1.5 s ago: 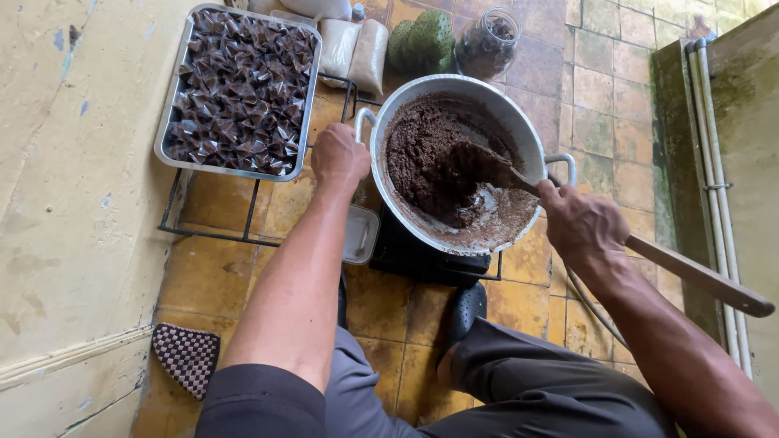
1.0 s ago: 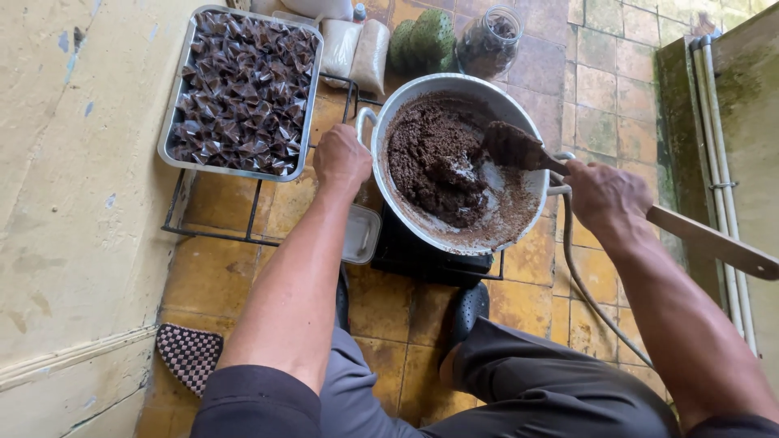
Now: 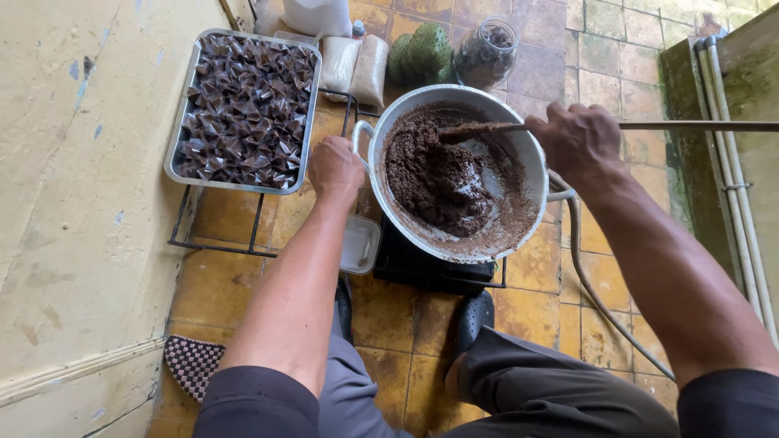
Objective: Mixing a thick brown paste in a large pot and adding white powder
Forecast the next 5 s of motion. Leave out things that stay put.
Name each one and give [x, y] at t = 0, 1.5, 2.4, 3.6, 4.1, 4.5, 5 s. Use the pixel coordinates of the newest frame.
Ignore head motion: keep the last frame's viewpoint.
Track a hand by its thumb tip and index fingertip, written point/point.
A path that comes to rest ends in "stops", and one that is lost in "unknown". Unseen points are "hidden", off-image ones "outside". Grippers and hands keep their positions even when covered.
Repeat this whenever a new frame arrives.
long wooden spatula: [584, 127] [560, 117] [553, 152] [565, 223] [572, 226] [576, 252] [546, 208]
right hand: [553, 133]/[533, 126] [521, 139]/[508, 137] [516, 149]/[510, 150] [529, 205]/[505, 184] [541, 216]/[527, 201] [530, 244]/[517, 231] [505, 200]/[501, 194]

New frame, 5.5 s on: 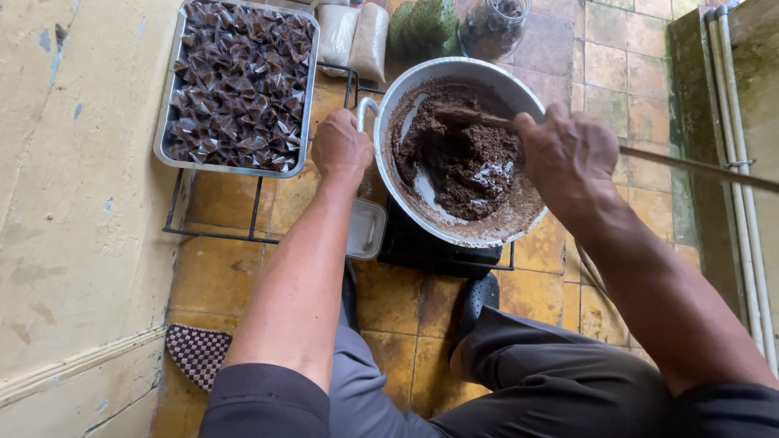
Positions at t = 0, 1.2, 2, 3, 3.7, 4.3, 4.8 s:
long wooden spatula: [581, 140] [633, 187] [605, 126] [577, 125] [569, 108] [639, 163] [598, 177]
left hand: [358, 139]/[363, 137] [392, 169]/[370, 151] [378, 158]/[359, 152] [369, 127]/[364, 140] [360, 134]/[361, 138] stops
right hand: [538, 139]/[534, 141] [582, 189]/[568, 175] [566, 124]/[552, 124] [534, 117]/[535, 122] [535, 115]/[516, 113] [648, 178]/[612, 160] [557, 166]/[549, 159]

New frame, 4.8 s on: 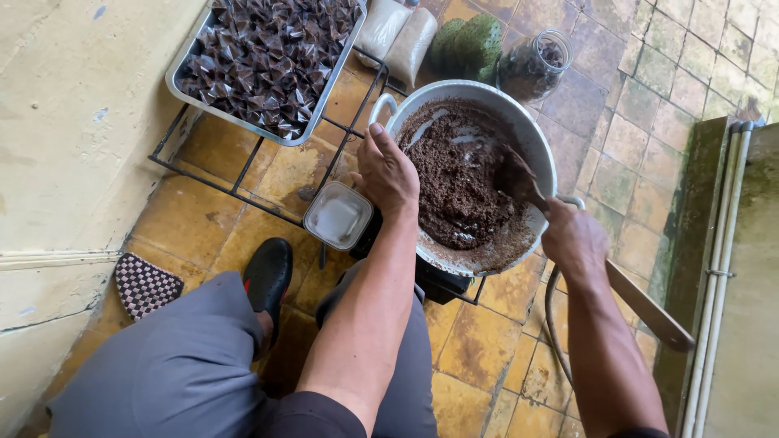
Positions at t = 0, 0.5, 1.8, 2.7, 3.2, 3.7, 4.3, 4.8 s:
long wooden spatula: [581, 242] [580, 261] [632, 278] [598, 257] [550, 196] [592, 241] [557, 268] [501, 256]
left hand: [370, 123]/[369, 128] [364, 129]/[370, 129] [363, 131]/[369, 129] [354, 129]/[363, 131] [355, 129]/[364, 132] [352, 129]/[372, 130] [353, 116]/[359, 128] [352, 121]/[364, 128]
right hand: [547, 219]/[541, 210] [551, 251]/[529, 226] [608, 256]/[592, 253] [577, 243]/[565, 224] [522, 187]/[508, 177] [584, 238]/[553, 213] [549, 261]/[542, 235] [496, 244]/[482, 216]

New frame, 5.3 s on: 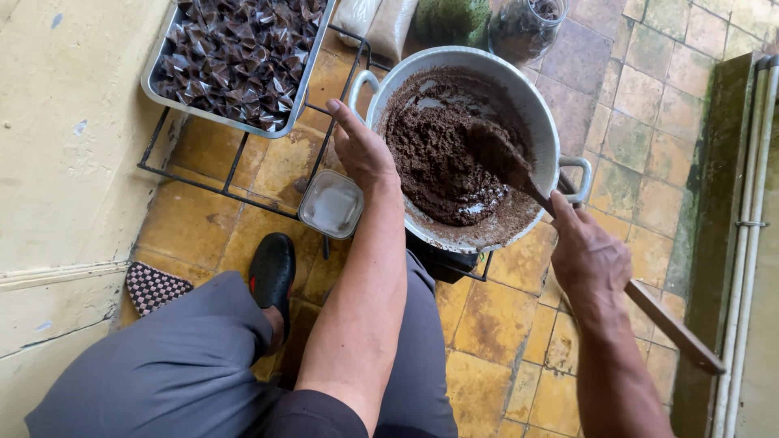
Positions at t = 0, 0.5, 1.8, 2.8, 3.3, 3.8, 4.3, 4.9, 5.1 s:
long wooden spatula: [582, 238] [546, 263] [550, 212] [638, 241] [557, 198] [573, 172] [574, 228] [578, 231] [558, 251]
left hand: [328, 102]/[349, 114] [329, 100]/[346, 116] [329, 102]/[351, 115] [330, 111]/[343, 114] [335, 105]/[354, 117] [330, 88]/[353, 114] [371, 76]/[344, 112] [380, 94]/[358, 105] [386, 96]/[359, 91]
right hand: [570, 228]/[556, 203] [523, 252]/[499, 229] [517, 204]/[499, 183] [609, 213]/[605, 212] [531, 189]/[524, 181] [545, 158]/[544, 154] [540, 207]/[533, 190] [551, 207]/[544, 203] [518, 220]/[518, 216]

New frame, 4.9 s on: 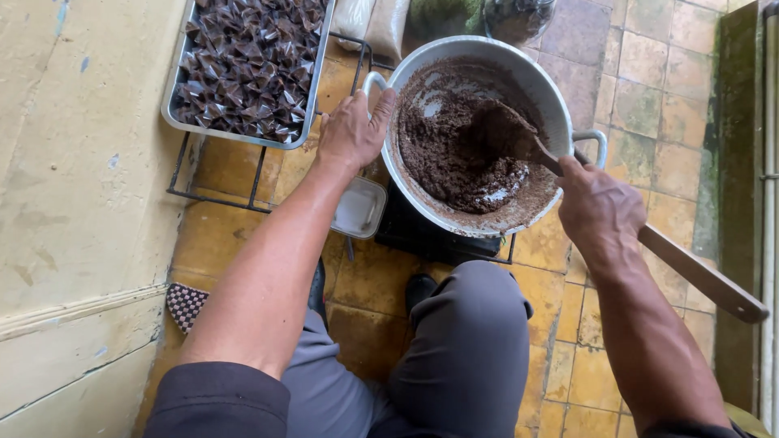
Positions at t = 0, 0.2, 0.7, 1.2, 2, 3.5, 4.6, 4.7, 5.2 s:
long wooden spatula: [602, 202] [586, 224] [627, 220] [622, 238] [604, 223] [588, 183] [620, 216] [607, 223] [610, 178]
left hand: [394, 92]/[370, 106] [398, 94]/[369, 92] [398, 96]/[367, 89] [399, 97]/[372, 84] [388, 81]/[368, 102] [360, 117]/[365, 122] [360, 115]/[362, 109] [356, 111]/[363, 112] [359, 118]/[365, 119]
right hand: [572, 181]/[565, 178] [542, 198]/[541, 195] [592, 196]/[579, 185] [578, 228]/[586, 215] [562, 200]/[561, 190] [546, 163]/[545, 158] [611, 230]/[596, 200] [591, 220]/[577, 190] [563, 163]/[549, 144]

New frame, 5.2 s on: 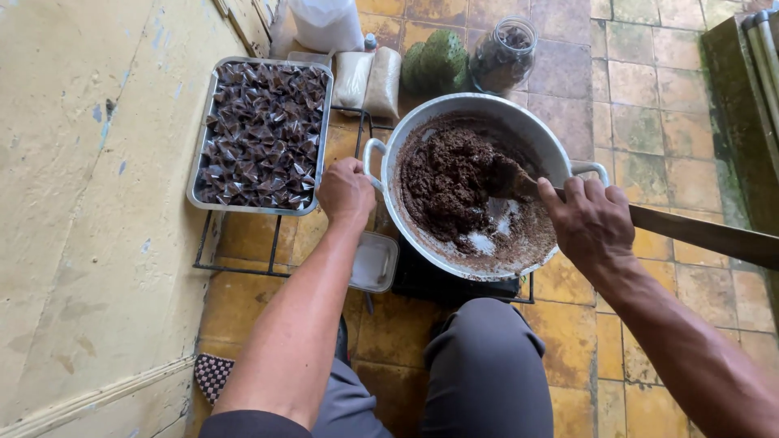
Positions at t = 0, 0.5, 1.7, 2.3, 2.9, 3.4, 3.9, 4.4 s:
long wooden spatula: [615, 212] [622, 222] [629, 232] [593, 205] [632, 227] [653, 255] [611, 266] [608, 238]
left hand: [364, 180]/[370, 181] [357, 176]/[368, 176] [363, 179]/[366, 168] stops
right hand: [565, 201]/[548, 185] [583, 209]/[566, 193] [592, 219]/[567, 206] [558, 194]/[552, 181] [590, 212]/[572, 198] [596, 239]/[588, 228] [561, 245]/[560, 241] [570, 222]/[549, 203]

